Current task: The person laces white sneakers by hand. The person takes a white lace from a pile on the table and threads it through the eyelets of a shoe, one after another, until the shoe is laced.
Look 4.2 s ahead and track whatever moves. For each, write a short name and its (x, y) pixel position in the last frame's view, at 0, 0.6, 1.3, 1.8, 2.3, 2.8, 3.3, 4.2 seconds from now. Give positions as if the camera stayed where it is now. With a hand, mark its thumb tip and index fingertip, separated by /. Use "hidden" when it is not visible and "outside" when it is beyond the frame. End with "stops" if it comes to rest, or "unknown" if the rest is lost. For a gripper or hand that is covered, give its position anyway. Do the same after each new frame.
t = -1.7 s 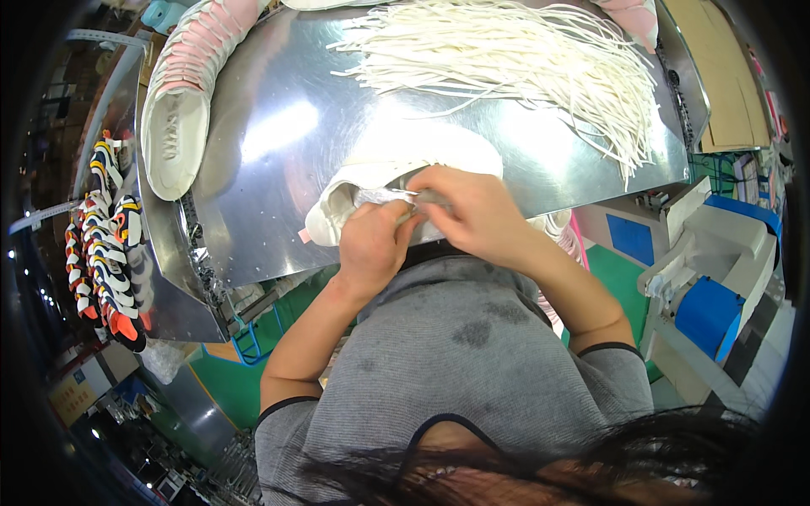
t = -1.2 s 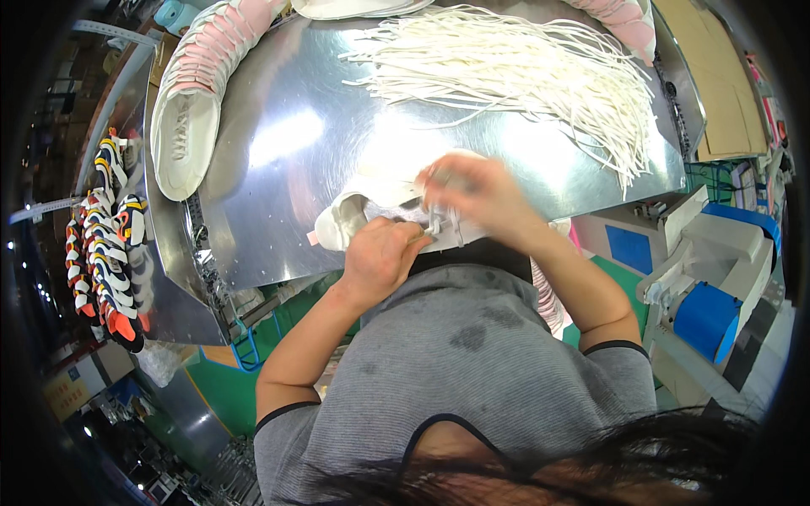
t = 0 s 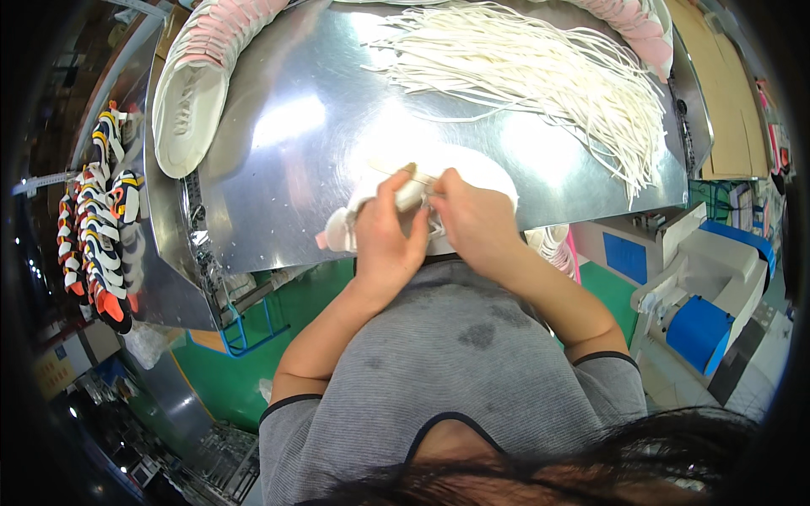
white sneaker upper: (418, 200) (422, 194) (415, 142) (416, 153) (413, 160) (416, 160) (421, 166) (414, 184)
white shoelace: (428, 202) (443, 196) (429, 143) (454, 186) (443, 158) (443, 161) (450, 172) (444, 192)
small lacing awl: (432, 187) (484, 165) (501, 226) (478, 247) (472, 161) (475, 199) (458, 191) hidden
left hand: (424, 212)/(409, 171) (391, 190)/(392, 166) (424, 179)/(415, 169) (429, 188)/(426, 166) (437, 193)/(426, 173) (437, 186)/(422, 177) (442, 204)/(435, 195) (431, 217)/(428, 210)
right hand: (431, 200)/(441, 194) (473, 172)/(482, 163) (476, 224)/(480, 217) (455, 251)/(451, 244) (452, 161)/(454, 150) (472, 200)/(477, 194) (456, 194)/(462, 188) (582, 39)/(577, 23)

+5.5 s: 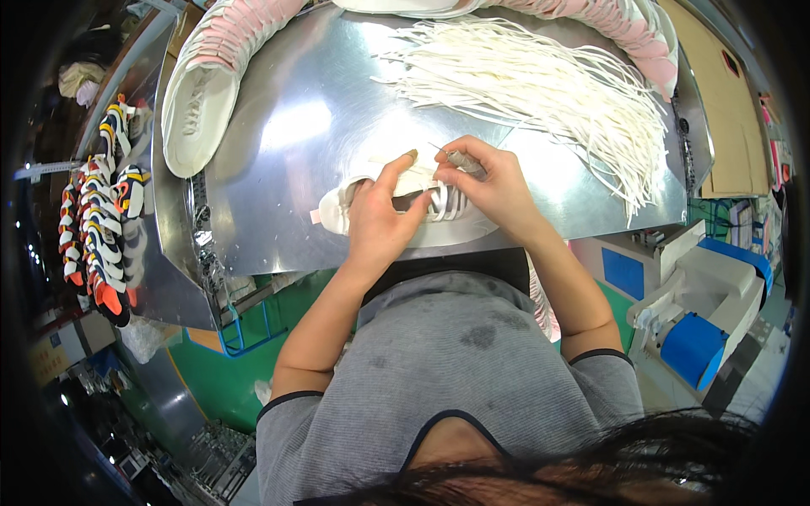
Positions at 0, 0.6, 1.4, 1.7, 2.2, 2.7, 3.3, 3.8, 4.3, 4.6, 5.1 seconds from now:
white sneaker upper: (411, 199) (410, 203) (410, 205) (422, 204) (433, 197) (425, 190) (416, 190) (424, 189) (428, 227) (427, 224) (366, 207)
white shoelace: (443, 199) (440, 200) (437, 208) (442, 204) (444, 210) (440, 199) (435, 189) (437, 183) (450, 219) (448, 218) (406, 190)
small lacing awl: (461, 161) (456, 163) (484, 174) (488, 172) (451, 255) (467, 234) (452, 209) (441, 210) (480, 173) (485, 171) (457, 141)
left hand: (427, 190)/(409, 156) (434, 193)/(415, 164) (419, 203)/(413, 167) (425, 206)/(417, 173) (423, 194)/(420, 168) (411, 236)/(401, 200) (419, 221)/(411, 206) (427, 232)/(427, 214) (412, 246)/(429, 238) (390, 246)/(412, 232) (316, 240)/(332, 207)
right hand: (437, 182)/(436, 165) (442, 177)/(448, 157) (469, 186)/(472, 174) (460, 173)/(465, 160) (436, 255)/(429, 248) (447, 234)/(447, 227) (439, 215)/(444, 206) (436, 217)/(445, 216) (460, 173)/(465, 162) (469, 176)/(475, 163) (451, 150)/(442, 144)

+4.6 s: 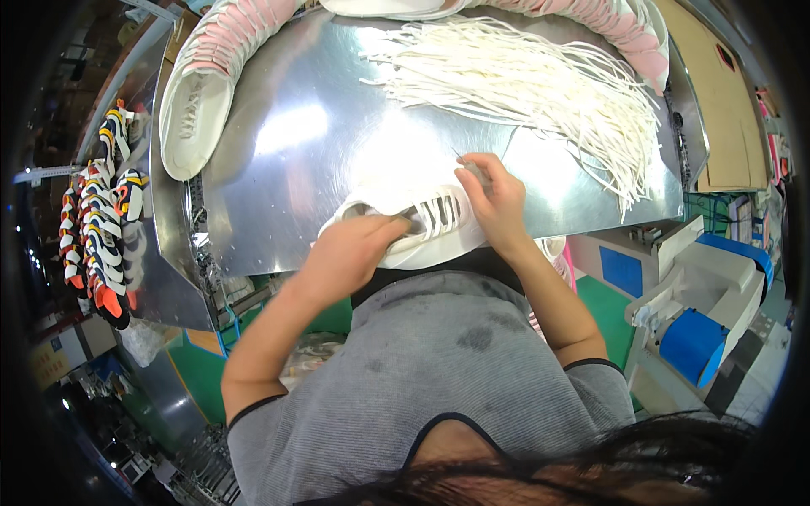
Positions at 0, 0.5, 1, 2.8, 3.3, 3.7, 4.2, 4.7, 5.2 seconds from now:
white sneaker upper: (411, 220) (356, 204) (191, 172) (195, 132) stops
white shoelace: (435, 215) (395, 188) hidden (191, 131) stops
small lacing awl: (473, 168) (443, 139) (428, 189) (414, 203) (466, 204) (422, 188) (415, 175) (422, 203) (421, 220)
stack of white and pink sneaker uppers: hidden outside outside (335, 27) (318, 69) stops
white sneaker upper: hidden outside outside (296, 106) (364, 207) (342, 205) (370, 205) (367, 208) (364, 219)
white shoelace: hidden hidden (497, 157) (479, 168) (437, 270) (406, 231) (404, 220) (397, 218) (401, 228)
left hand: (380, 245)/(401, 230) (306, 240)/(323, 207) (231, 141)/(220, 127) (322, 152)/(307, 126) (397, 250)/(419, 243) (325, 219)/(312, 199) (345, 163)/(391, 168) (376, 211)/(399, 205) (382, 214)/(393, 209)
right hand: (457, 173)/(463, 161) (438, 148)/(429, 143) (424, 198)/(425, 176) (390, 219)/(386, 210) (443, 214)/(442, 210) (403, 196)/(401, 196) (399, 184)/(396, 186) (398, 214)/(397, 216) (416, 220)/(416, 218)

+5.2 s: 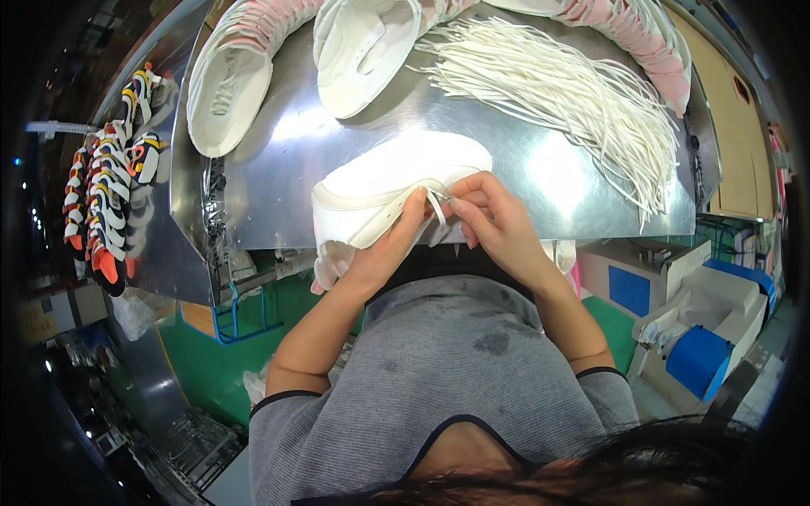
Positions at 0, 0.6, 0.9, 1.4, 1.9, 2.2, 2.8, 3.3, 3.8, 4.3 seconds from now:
small lacing awl: (458, 202) (491, 197) (503, 169) (492, 187) (529, 277) (490, 172) (498, 164) (470, 185) (479, 176) (471, 179)
white sneaker upper: (395, 200) (402, 206) (401, 197) (400, 163) (414, 166) (407, 185) stops
white shoelace: (437, 209) (438, 223) (428, 218) (437, 184) (487, 226) (470, 191) (475, 188) (459, 189) (465, 196) (451, 190)
left hand: (420, 192)/(430, 190) (419, 213)/(425, 206) (410, 200)/(409, 185) (414, 206)/(412, 190) (410, 195)/(409, 176) (419, 209)/(419, 191) (448, 191)/(439, 191) (451, 195)/(441, 195) (448, 187)/(444, 186) (449, 193)/(444, 186)
right hand: (455, 202)/(452, 201) (483, 204)/(480, 195) (467, 176)/(474, 158) (464, 184)/(466, 183) (505, 283)/(504, 281) (468, 180)/(466, 170) (486, 167)/(487, 155) (450, 194)/(453, 192) (458, 182)/(458, 192) (452, 182)/(449, 186)

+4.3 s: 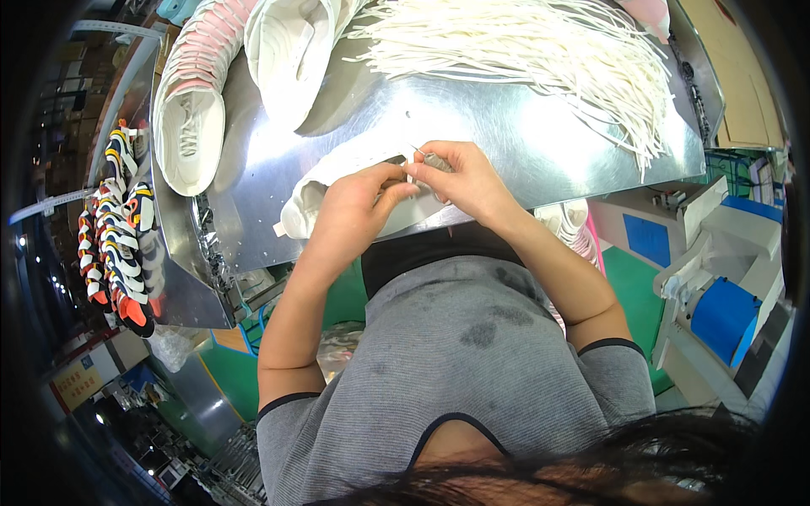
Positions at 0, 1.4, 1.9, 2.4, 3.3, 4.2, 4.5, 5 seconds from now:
small lacing awl: (433, 161) (506, 203) (501, 132) (495, 142) (493, 153) (527, 137) (537, 135) (528, 140)
white sneaker upper: (370, 180) (368, 167) (380, 162) (386, 163) (393, 180) (413, 162) (426, 157) (421, 160)
white shoelace: (413, 177) (431, 189) (428, 213) (429, 201) (430, 209) (286, 182) (319, 131) (379, 185)
left hand: (408, 182)/(405, 174) (383, 216)/(399, 196) (400, 195)/(395, 182) (383, 160)/(382, 152) (396, 190)/(394, 191) (196, 213)/(195, 215) (251, 131)/(250, 131) (299, 206)/(299, 200)
right hand: (411, 169)/(412, 172) (487, 212)/(493, 202) (462, 151)/(477, 125) (461, 144)/(477, 130) (455, 169)/(467, 137) (490, 138)/(510, 138) (502, 135)/(524, 141) (502, 142)/(518, 144)

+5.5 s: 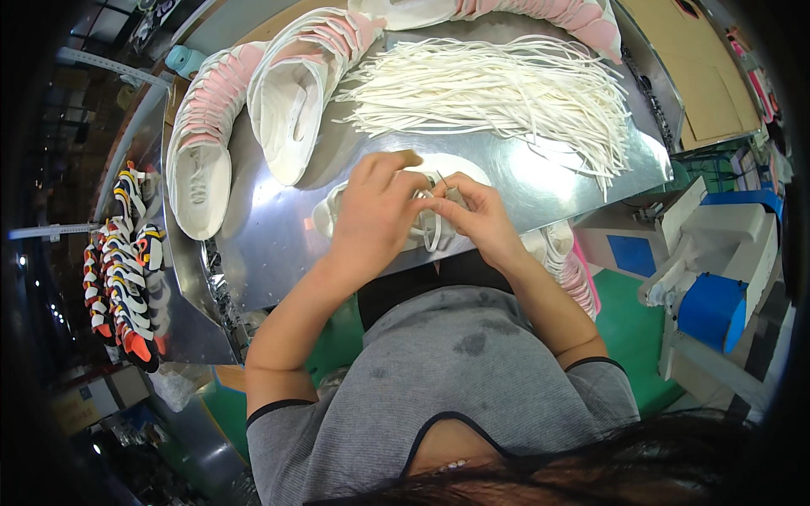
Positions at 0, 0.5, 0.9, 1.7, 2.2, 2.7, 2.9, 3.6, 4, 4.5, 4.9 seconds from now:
small lacing awl: (451, 191) (442, 186) (436, 198) (431, 186) (428, 178) (434, 159) (457, 181) (485, 223) (438, 230) (425, 228) (428, 229)
white sneaker upper: (405, 205) (404, 214) (406, 211) (411, 222) (405, 220) (397, 218) (398, 211) (406, 206) (403, 205) (396, 206) (400, 217)
white shoelace: (430, 225) (423, 225) (428, 233) (433, 246) (426, 236) (387, 218) (418, 221) (417, 212) (412, 213) (411, 213) (420, 225)
left hand: (423, 206)/(418, 191) (405, 180)/(416, 194) (408, 201)/(402, 194) (414, 221)/(411, 211) (413, 210)/(406, 193) (334, 280)/(324, 265) (413, 249)/(411, 245) (412, 230)/(397, 213) (412, 228)/(392, 213) (414, 244)/(406, 230) (412, 260)/(414, 230)
right hand: (432, 208)/(426, 200) (421, 196)/(430, 177) (420, 210)/(430, 192) (441, 210)/(444, 200) (431, 187)/(430, 175) (430, 171)/(437, 159) (440, 205)/(452, 176) (479, 224)/(484, 204) (443, 234)/(446, 230) (424, 230)/(432, 227) (430, 237)/(436, 233)

